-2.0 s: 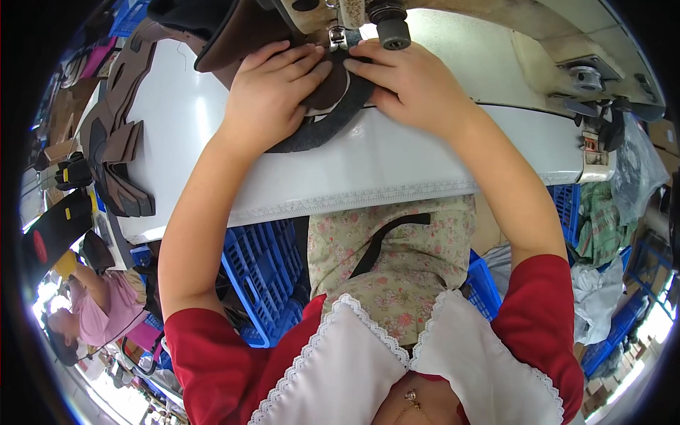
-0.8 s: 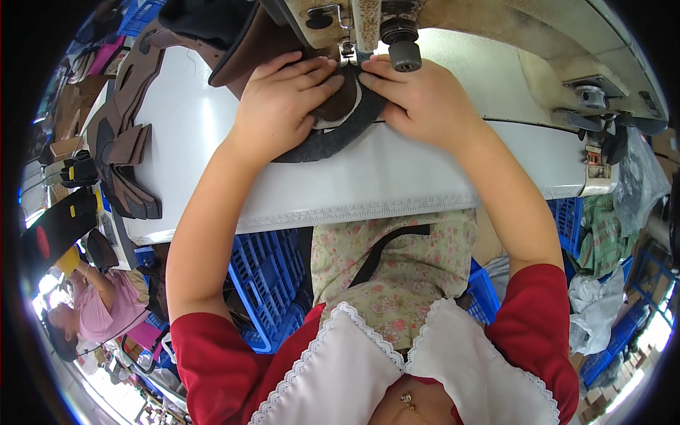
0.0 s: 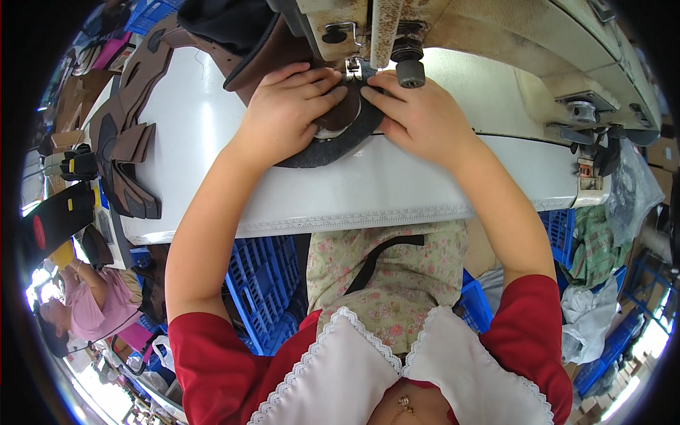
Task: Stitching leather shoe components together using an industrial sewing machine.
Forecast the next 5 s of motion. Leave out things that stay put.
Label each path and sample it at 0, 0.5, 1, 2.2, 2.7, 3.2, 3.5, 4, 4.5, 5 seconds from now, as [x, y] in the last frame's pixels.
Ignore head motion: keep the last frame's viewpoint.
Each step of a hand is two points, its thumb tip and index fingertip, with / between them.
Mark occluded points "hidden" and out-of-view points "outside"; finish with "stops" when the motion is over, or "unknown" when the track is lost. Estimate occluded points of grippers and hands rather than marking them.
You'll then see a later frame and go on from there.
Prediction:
left hand: [310, 114]/[343, 90] [301, 110]/[336, 91] [301, 110]/[338, 90] [302, 97]/[333, 87] [301, 93]/[328, 84] [304, 96]/[326, 88] [300, 97]/[327, 86] [303, 98]/[328, 86] stops
right hand: [385, 121]/[373, 95] [383, 130]/[368, 113] [382, 140]/[366, 112] [374, 131]/[369, 115] [365, 143]/[362, 108] [356, 152]/[363, 111] [356, 151]/[365, 109] [354, 149]/[366, 106] [354, 154]/[364, 114] [349, 151]/[362, 110]

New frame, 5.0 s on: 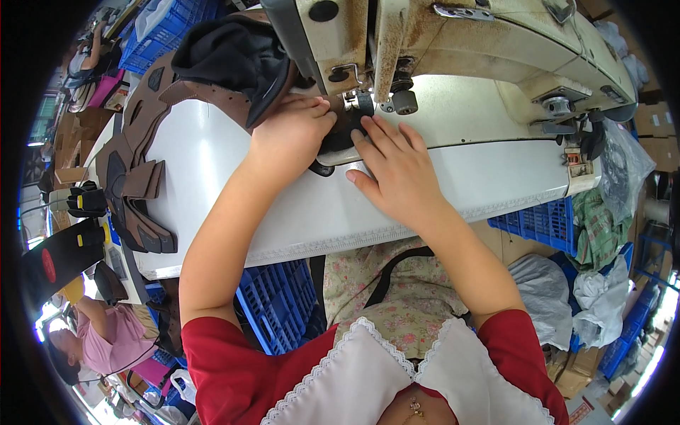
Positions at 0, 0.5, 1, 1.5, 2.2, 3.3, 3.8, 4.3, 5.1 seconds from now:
brown leather shoe upper with black lining and trim: [268, 93] [265, 94] [259, 109] [253, 112] [245, 111] [246, 100] stops
left hand: [310, 129]/[330, 113] [322, 123]/[330, 112] [322, 126]/[336, 108] [309, 148]/[330, 117] [262, 141]/[292, 111] [239, 150]/[265, 124] [241, 158]/[265, 134] [252, 155]/[272, 127] [248, 172]/[271, 145]
right hand: [353, 175]/[361, 137] [355, 162]/[364, 125] [355, 160]/[370, 121] [353, 160]/[361, 124] [352, 163]/[359, 125] [295, 161]/[302, 141] [279, 155]/[287, 154] [280, 153]/[284, 159] [271, 176]/[278, 169]

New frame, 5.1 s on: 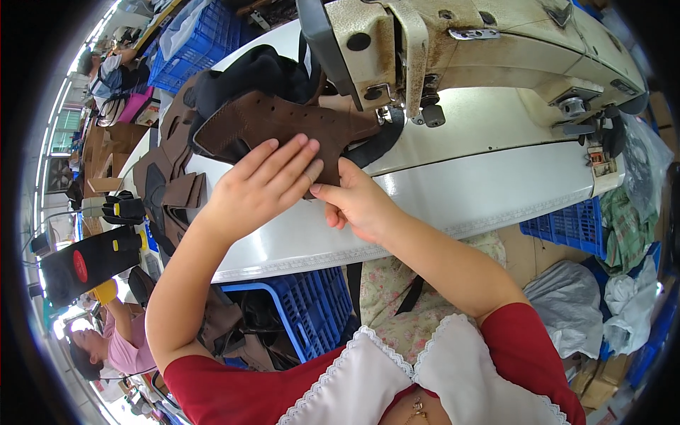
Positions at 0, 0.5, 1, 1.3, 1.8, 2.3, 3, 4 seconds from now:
brown leather shoe upper with black lining and trim: [283, 117] [281, 124] [281, 128] [285, 134] [288, 140] [293, 149] [299, 146] [310, 155]
left hand: [289, 184]/[310, 159] [297, 190]/[313, 164] [303, 194]/[313, 170] [309, 200]/[317, 175] [317, 197]/[323, 174] [321, 200]/[328, 178] [300, 188]/[309, 157] [313, 201]/[330, 171]
right hand: [311, 188]/[317, 181] [320, 190]/[318, 180] [364, 191]/[357, 167] [366, 189]/[360, 165] [359, 197]/[355, 151] [344, 200]/[329, 152] [347, 202]/[331, 155] [378, 207]/[377, 158]

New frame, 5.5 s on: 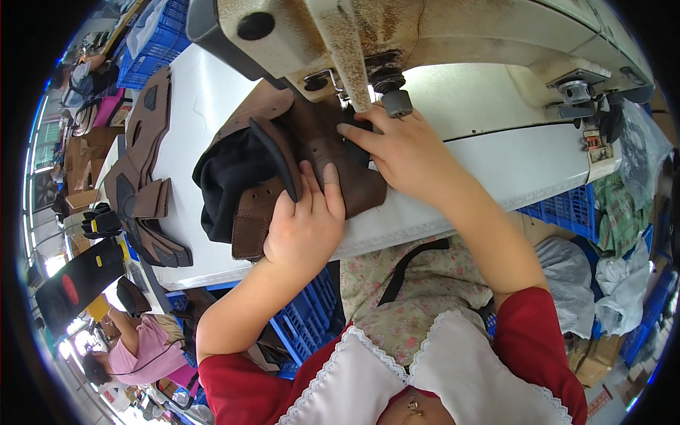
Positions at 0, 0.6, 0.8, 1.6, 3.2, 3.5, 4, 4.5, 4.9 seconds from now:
brown leather shoe upper with black lining and trim: [285, 166] [286, 169] [282, 165] [286, 172] [301, 180] [299, 175] [300, 181] [304, 173] [308, 178]
left hand: [321, 205]/[326, 167] [336, 198]/[336, 166] [331, 196]/[328, 161] [337, 213]/[332, 169] [359, 203]/[346, 168] [360, 191]/[345, 161] [376, 228]/[368, 191] [304, 112]/[299, 78] [324, 127]/[312, 89]
right hand: [373, 151]/[349, 130] [339, 152]/[323, 121] [339, 150]/[331, 124] [346, 168]/[347, 135] [392, 199]/[372, 170] [382, 197]/[368, 162] [376, 193]/[362, 168] stops

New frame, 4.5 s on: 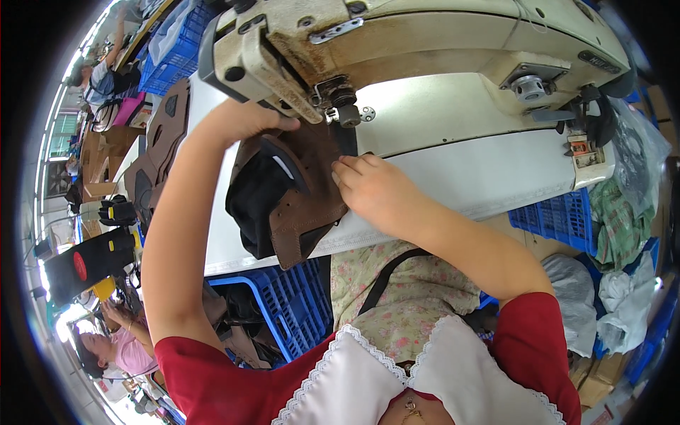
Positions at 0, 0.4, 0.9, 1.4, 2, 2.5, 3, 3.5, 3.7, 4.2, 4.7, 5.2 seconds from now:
brown leather shoe upper with black lining and trim: [292, 178] [298, 184] [304, 191] [315, 186] [318, 180] [309, 171] [298, 173] [293, 173] [290, 174] [292, 172] [284, 171] [285, 174]
left hand: [293, 127]/[291, 98] [314, 140]/[307, 107] [319, 137]/[301, 113] [326, 137]/[306, 109] [316, 125]/[299, 95] [231, 162]/[232, 150] [373, 183]/[352, 147] [347, 182]/[329, 156] [341, 165]/[324, 142] [341, 172]/[332, 141] [328, 185]/[331, 150] [332, 185]/[333, 153]
right hand: [355, 197]/[341, 177] [353, 197]/[342, 180] [368, 192]/[344, 171] [376, 178]/[353, 161] [376, 164]/[353, 150] [377, 162]/[351, 150] [359, 159]/[345, 143] [372, 160]/[348, 144] [370, 163]/[347, 144] [378, 136]/[351, 129] [377, 140]/[352, 130] [377, 141]/[352, 132]

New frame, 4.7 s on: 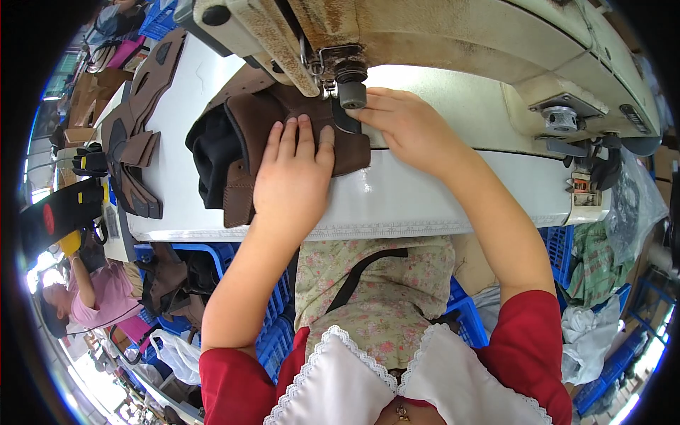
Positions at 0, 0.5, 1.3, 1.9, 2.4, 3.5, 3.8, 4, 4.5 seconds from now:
brown leather shoe upper with black lining and trim: [268, 140] [269, 144] [270, 143] [272, 131] [274, 123] [276, 106] [273, 106] [270, 101] [268, 80]
left hand: [314, 165]/[325, 127] [318, 165]/[327, 130] [319, 167]/[331, 132] [326, 163]/[336, 129] [329, 149]/[334, 121] [319, 145]/[338, 115] [318, 144]/[336, 115] [316, 143]/[336, 116] [301, 130]/[324, 106]
right hand: [378, 126]/[353, 110] [377, 128]/[352, 112] [377, 133]/[351, 120] [380, 131]/[355, 116] [382, 118]/[350, 103] [383, 108]/[354, 95] stops

